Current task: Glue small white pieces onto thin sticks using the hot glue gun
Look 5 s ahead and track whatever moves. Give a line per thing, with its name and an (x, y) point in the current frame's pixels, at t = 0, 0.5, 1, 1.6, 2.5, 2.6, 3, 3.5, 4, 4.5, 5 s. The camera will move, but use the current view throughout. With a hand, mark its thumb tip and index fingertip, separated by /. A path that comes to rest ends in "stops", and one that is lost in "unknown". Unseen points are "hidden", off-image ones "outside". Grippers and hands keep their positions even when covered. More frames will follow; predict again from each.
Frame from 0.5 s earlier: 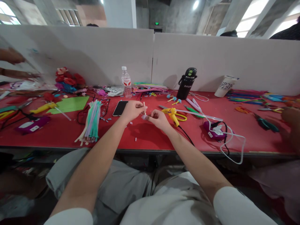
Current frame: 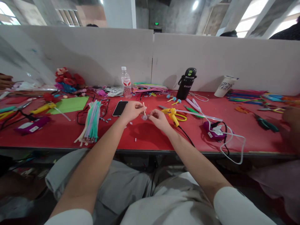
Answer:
thin stick with pale purple head: (144, 113) (143, 112) (141, 113) (142, 113) (142, 112) (142, 112) (142, 112) (133, 104) (134, 106) (122, 101) (126, 103)
yellow hot glue gun: (171, 114) (171, 114) (162, 112) (158, 116) (159, 116) (159, 115) (159, 116) (163, 113) (166, 114) stops
left hand: (147, 108)/(145, 111) (145, 108)/(144, 109) (143, 109)/(142, 109) (144, 108)/(144, 108) (144, 107)/(143, 107) (144, 107)/(143, 107) (143, 106)/(142, 106) (134, 98)/(132, 98) (135, 100)/(133, 100) (123, 96)/(121, 95) (127, 98)/(126, 98)
right hand: (148, 116)/(152, 117) (174, 120)/(179, 122) (158, 116)/(158, 117) (155, 121)/(158, 126) (156, 121)/(159, 126) (155, 121)/(159, 125) (155, 121)/(158, 125) (159, 117)/(160, 115) (170, 121)/(175, 121) (128, 121)/(129, 121) (130, 118)/(133, 119)

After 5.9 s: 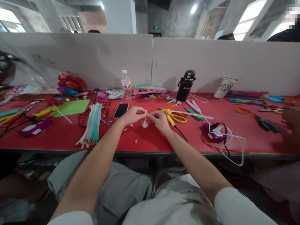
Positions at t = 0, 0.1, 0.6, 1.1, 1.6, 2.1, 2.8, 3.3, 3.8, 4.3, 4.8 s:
thin stick with pale purple head: (145, 121) (145, 121) (145, 122) (143, 117) (143, 117) (142, 114) (145, 114) (145, 115) (142, 114) stops
yellow hot glue gun: (168, 114) (168, 114) (168, 114) (168, 114) (168, 114) (168, 114) (168, 114) (168, 114) (168, 114) (163, 114) (158, 117)
left hand: (149, 116)/(148, 117) (148, 116)/(147, 117) (149, 115)/(146, 118) (146, 112)/(144, 114) (145, 111)/(144, 114) (145, 108)/(143, 110) (148, 108)/(145, 110) (148, 108)/(145, 110) (144, 108)/(143, 111) stops
right hand: (148, 114)/(149, 118) (149, 114)/(149, 118) (150, 115)/(150, 117) (149, 118)/(149, 119) (147, 122)/(147, 122) (149, 119)/(148, 119) (146, 118)/(155, 119) (148, 118)/(154, 119) (161, 125)/(165, 128) (160, 119)/(163, 118) (156, 122)/(157, 127)

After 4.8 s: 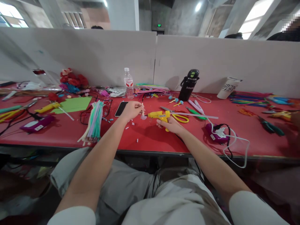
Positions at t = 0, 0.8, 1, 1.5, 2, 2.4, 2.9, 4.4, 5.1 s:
thin stick with pale purple head: (143, 113) (144, 113) (144, 113) (144, 112) (140, 109) (141, 111) (137, 107) (143, 113) (146, 118)
yellow hot glue gun: (160, 116) (161, 116) (161, 116) (160, 117) (169, 112) (171, 113) stops
small white piece: hidden hidden hidden hidden hidden hidden (138, 131) (148, 110) (151, 112)
left hand: (146, 107)/(145, 110) (146, 107)/(145, 109) (145, 107)/(145, 109) (146, 106)/(144, 108) (141, 102)/(140, 105) (143, 104)/(142, 107) (138, 100)/(137, 102) (146, 107)/(145, 109) (150, 111)/(148, 115)
right hand: (158, 121)/(159, 126) (158, 122)/(162, 127) (157, 122)/(161, 127) (157, 124)/(159, 127) (165, 116)/(168, 117) (173, 123)/(180, 123) (140, 131)/(138, 130) (148, 112)/(150, 116) (150, 113)/(152, 115)

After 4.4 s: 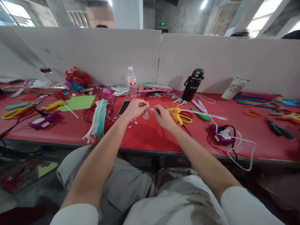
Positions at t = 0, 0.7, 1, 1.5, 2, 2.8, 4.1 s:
left hand: (149, 107)/(149, 108) (154, 111)/(151, 114) (156, 110)/(153, 112) (150, 104)/(148, 105) (150, 104)/(148, 104) (151, 103)/(149, 104) (154, 106)/(150, 107)
right hand: (151, 111)/(153, 115) (153, 112)/(155, 115) (153, 110)/(154, 114) (153, 113)/(155, 118) (153, 112)/(156, 118) (154, 112)/(159, 116) (154, 116)/(157, 118)

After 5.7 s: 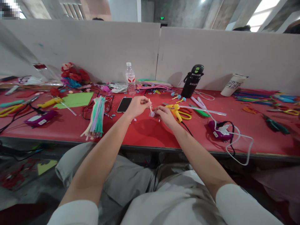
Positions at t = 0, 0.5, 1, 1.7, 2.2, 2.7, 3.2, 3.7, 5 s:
thin stick with pale purple head: (151, 111) (149, 109) (149, 108) (147, 108) (147, 109) (148, 109) (148, 114) (148, 116) (147, 114)
left hand: (153, 103)/(151, 104) (152, 101)/(149, 103) (151, 100)/(149, 101) (151, 101)/(148, 101) (151, 101)/(148, 102) (152, 102)/(149, 103) (154, 107)/(153, 109) (154, 109)/(154, 113) (154, 107)/(153, 110)
right hand: (156, 112)/(155, 111) (157, 111)/(160, 115) (158, 110)/(161, 114) (159, 113)/(161, 115) (160, 115)/(160, 114) (160, 114)/(160, 116) (156, 108)/(157, 111) (155, 109)/(158, 112) (155, 110)/(156, 109)

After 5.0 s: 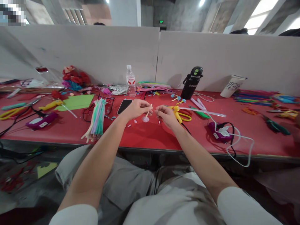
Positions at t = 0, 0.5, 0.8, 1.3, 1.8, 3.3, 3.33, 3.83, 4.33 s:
thin stick with pale purple head: (147, 116) (149, 118) (148, 118) (148, 115) (149, 111) (157, 112) stops
left hand: (154, 109)/(153, 111) (155, 111)/(156, 115) (155, 111)/(155, 113) (154, 108)/(153, 109) (152, 103)/(151, 103) (152, 116)/(153, 116) (152, 116)/(154, 116) (153, 116)/(153, 120) (152, 112)/(152, 115)
right hand: (155, 111)/(156, 111) (155, 111)/(155, 111) (160, 105)/(160, 112) (156, 109)/(154, 111) (151, 119)/(150, 114) (156, 108)/(158, 113) stops

